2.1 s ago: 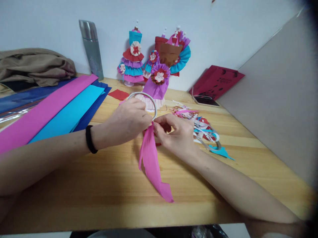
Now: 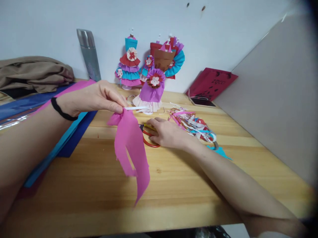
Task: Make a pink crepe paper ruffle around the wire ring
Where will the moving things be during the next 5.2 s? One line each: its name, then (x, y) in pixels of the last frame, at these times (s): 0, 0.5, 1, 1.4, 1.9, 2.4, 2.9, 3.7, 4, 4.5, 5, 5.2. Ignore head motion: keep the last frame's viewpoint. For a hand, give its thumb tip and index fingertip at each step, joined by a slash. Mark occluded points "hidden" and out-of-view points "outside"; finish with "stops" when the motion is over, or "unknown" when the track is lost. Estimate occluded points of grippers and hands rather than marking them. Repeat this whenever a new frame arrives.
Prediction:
pink crepe paper strip: (130, 144) (119, 123) (108, 120) (114, 131) (123, 134) (116, 137) (142, 139) (149, 140) (155, 140) (151, 129) (152, 129) (145, 128)
thin white ring: (136, 108) (123, 87) (120, 84) (128, 96) (131, 100) (124, 98) (138, 108) (138, 109) (138, 112) (140, 114) (144, 116) (143, 115)
red and yellow scissors: (149, 133) (149, 131) (149, 125) (152, 126) (157, 127) (144, 153) (137, 149) stops
left hand: (132, 110)/(128, 116) (116, 87)/(115, 97) (112, 93)/(109, 92) (119, 101)/(115, 105) (121, 104)/(118, 106) (110, 99)/(109, 100) (133, 117)/(128, 117) (136, 116)/(127, 121) (138, 119)/(127, 124) (141, 121)/(128, 125) (142, 123)/(131, 128) (145, 122)/(134, 129)
right hand: (153, 136)/(148, 128) (155, 132)/(146, 122) (155, 120)/(143, 123) (153, 115)/(142, 124) (146, 120)/(149, 127) (144, 152)/(136, 142) (144, 130)/(140, 125) (149, 118)/(150, 128) (145, 124)/(152, 127) (148, 127)/(150, 132) (146, 127)/(149, 131) (155, 119)/(155, 116)

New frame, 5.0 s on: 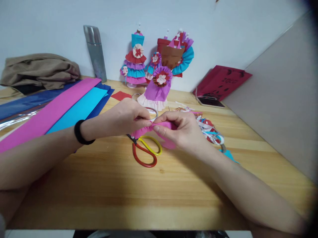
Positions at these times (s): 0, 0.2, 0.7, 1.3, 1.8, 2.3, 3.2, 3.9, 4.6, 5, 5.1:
pink crepe paper strip: (157, 128) (150, 127) (141, 132) (142, 135) (146, 127) (150, 133) (152, 129) (153, 132) stops
left hand: (147, 122)/(135, 127) (150, 121)/(139, 128) (154, 122)/(140, 128) (161, 127)/(142, 133) (149, 121)/(142, 126) (144, 125)/(136, 130) (144, 120)/(136, 126) (147, 123)/(133, 126) stops
right hand: (150, 126)/(154, 130) (161, 118)/(161, 115) (153, 128)/(149, 129) (153, 137)/(148, 140) (177, 113)/(172, 111) (159, 110)/(158, 119) (151, 132)/(157, 135) (153, 130)/(155, 136) (147, 126)/(159, 130) stops

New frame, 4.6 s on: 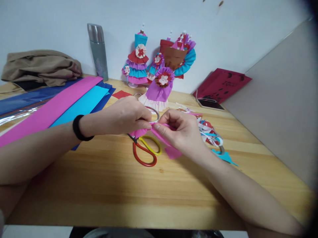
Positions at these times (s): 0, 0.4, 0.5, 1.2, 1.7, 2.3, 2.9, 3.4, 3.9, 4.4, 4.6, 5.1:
pink crepe paper strip: (154, 131) (154, 132) (155, 133) (153, 135) (154, 132) (160, 121) (153, 111) (152, 111) (151, 115) (148, 129) (145, 135) (145, 136)
thin white ring: (150, 114) (150, 115) (150, 114) (150, 114) (150, 115) (155, 106) (157, 102) (158, 99) (156, 101) (151, 112) (148, 116) (152, 119)
left hand: (148, 123)/(136, 127) (147, 123)/(136, 127) (147, 123)/(136, 127) (147, 123)/(137, 127) (146, 122)/(136, 127) (156, 110)/(155, 102) (161, 119)/(156, 124) (163, 126)/(157, 128) (160, 136)/(155, 137) unknown
right hand: (149, 125)/(160, 130) (148, 126)/(160, 131) (148, 126)/(158, 131) (151, 129)/(154, 134) (147, 127)/(161, 129) (158, 115)/(163, 118) (160, 114)/(163, 116) (162, 113)/(162, 116) (160, 115)/(161, 117) (154, 123)/(154, 125) (152, 126)/(152, 128) (152, 127)/(153, 124)

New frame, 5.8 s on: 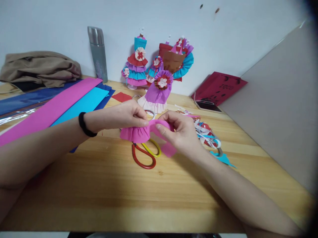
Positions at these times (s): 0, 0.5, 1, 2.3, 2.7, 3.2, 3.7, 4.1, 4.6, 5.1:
left hand: (150, 127)/(134, 128) (150, 128)/(132, 128) (150, 127)/(137, 131) (147, 125)/(135, 128) (147, 124)/(137, 129) (149, 125)/(135, 129) (147, 127)/(135, 129) (150, 128)/(136, 132) (158, 127)/(137, 130) (153, 122)/(137, 127)
right hand: (155, 125)/(159, 128) (154, 126)/(154, 130) (153, 128)/(153, 133) (152, 125)/(160, 130) (152, 126)/(157, 130) (152, 127)/(155, 131) (147, 128)/(160, 129) (150, 130)/(155, 129) (150, 129)/(152, 128) (172, 111)/(154, 113)

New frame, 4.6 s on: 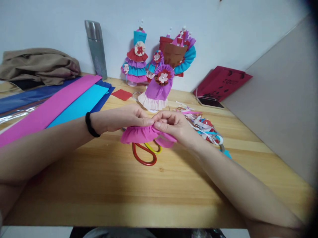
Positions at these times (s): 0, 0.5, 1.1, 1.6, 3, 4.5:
pink crepe paper strip: (147, 134) (147, 125) (144, 126) (145, 128) stops
left hand: (159, 124)/(137, 127) (153, 118)/(137, 124) (157, 119)/(140, 125) (154, 118)/(137, 123) (147, 119)/(139, 124) (147, 120)/(139, 125)
right hand: (150, 125)/(152, 124) (173, 107)/(154, 109) (155, 127)/(153, 129) (158, 138)/(152, 138) (156, 123)/(156, 128) (155, 123)/(158, 126)

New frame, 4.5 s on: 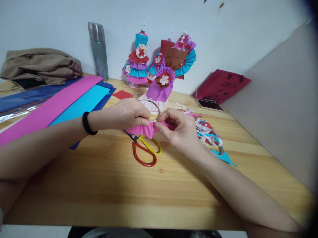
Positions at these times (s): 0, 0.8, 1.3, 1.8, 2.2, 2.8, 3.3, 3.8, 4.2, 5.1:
pink crepe paper strip: (146, 130) (145, 132) (150, 136) (149, 128) (144, 128) (148, 130) (148, 130) (149, 130) (149, 130) (151, 133)
thin white ring: (149, 110) (151, 115) (153, 123) (150, 117) (150, 114) (153, 113) stops
left hand: (148, 121)/(139, 126) (155, 122)/(136, 125) (151, 128)/(136, 128) (150, 121)/(134, 124) (152, 119)/(137, 124) (152, 120)/(139, 124) (154, 120)/(140, 124) (152, 121)/(141, 125) (153, 121)/(144, 126) (154, 124)/(143, 128)
right hand: (156, 124)/(158, 127) (156, 126)/(156, 130) (159, 113)/(152, 122) (166, 114)/(156, 106) (153, 128)/(149, 117) (155, 123)/(160, 129) (156, 122)/(160, 128) (155, 121)/(160, 128) (154, 122)/(160, 129) (151, 123)/(163, 128)

